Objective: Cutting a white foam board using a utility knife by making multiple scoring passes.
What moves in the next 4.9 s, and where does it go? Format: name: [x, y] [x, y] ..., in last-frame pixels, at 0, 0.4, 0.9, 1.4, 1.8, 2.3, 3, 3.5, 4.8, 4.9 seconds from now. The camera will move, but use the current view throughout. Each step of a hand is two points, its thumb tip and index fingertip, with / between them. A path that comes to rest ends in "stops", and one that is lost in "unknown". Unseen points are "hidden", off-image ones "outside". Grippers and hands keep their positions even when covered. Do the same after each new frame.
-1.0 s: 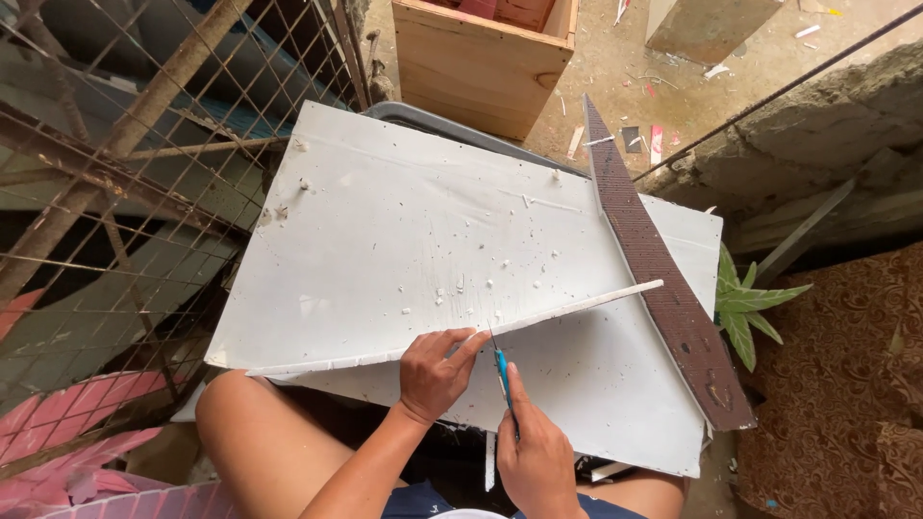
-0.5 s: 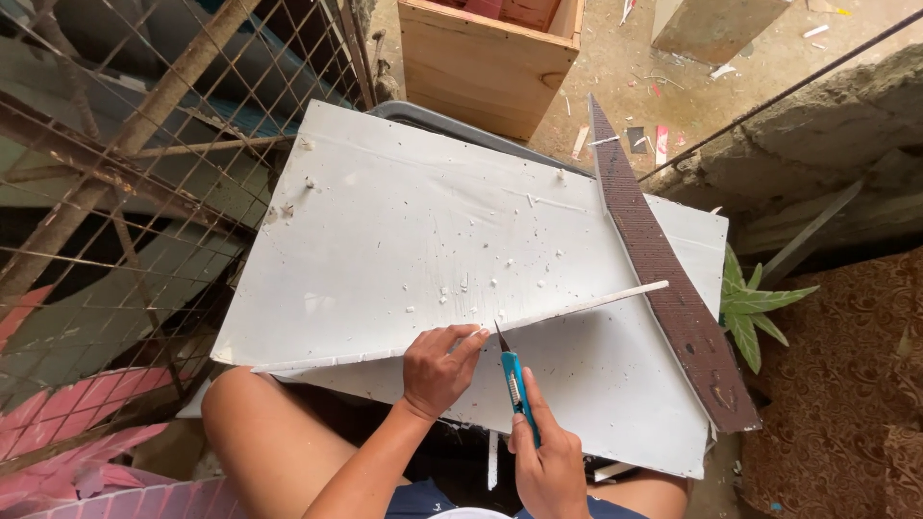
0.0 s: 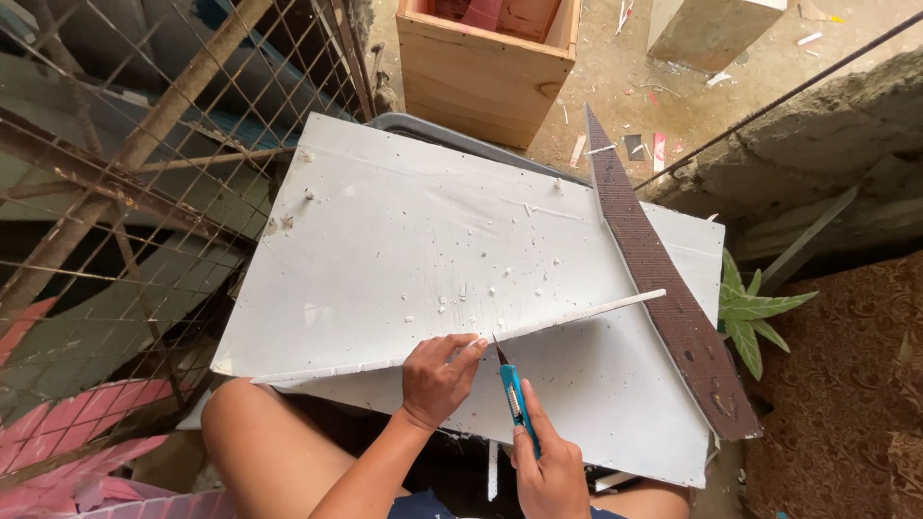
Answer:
blue utility knife: [515, 398] [512, 388] [506, 381] [503, 375] [502, 374] [508, 377] stops
left hand: [476, 349]/[484, 343] [473, 350]/[483, 344] [473, 348]/[481, 342] [473, 345]/[480, 341] [470, 339]/[476, 336] [471, 336]/[473, 335] [473, 334]/[481, 322] [482, 333]/[480, 330] [478, 333]/[481, 320] [479, 332]/[477, 319]
right hand: [521, 434]/[525, 384] [520, 425]/[519, 378] [512, 414]/[510, 370] [507, 405]/[506, 361] [507, 404]/[505, 359] [512, 408]/[512, 362] [525, 395]/[525, 354] [521, 409]/[522, 368] [508, 404]/[514, 360] [513, 407]/[524, 360]

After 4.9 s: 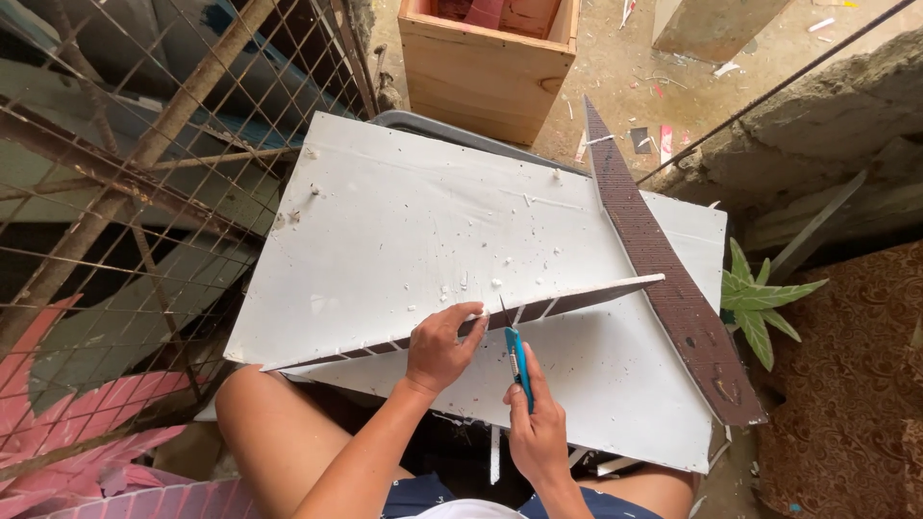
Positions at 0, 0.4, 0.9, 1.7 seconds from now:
blue utility knife: [516, 359] [499, 368] [498, 362] [536, 363]
left hand: [480, 319]/[478, 306] [473, 324]/[478, 317] [474, 325]/[478, 323] [466, 305]/[467, 304]
right hand: [515, 391]/[525, 345] [502, 403]/[506, 360] [502, 399]/[505, 354] [533, 389]/[542, 349]

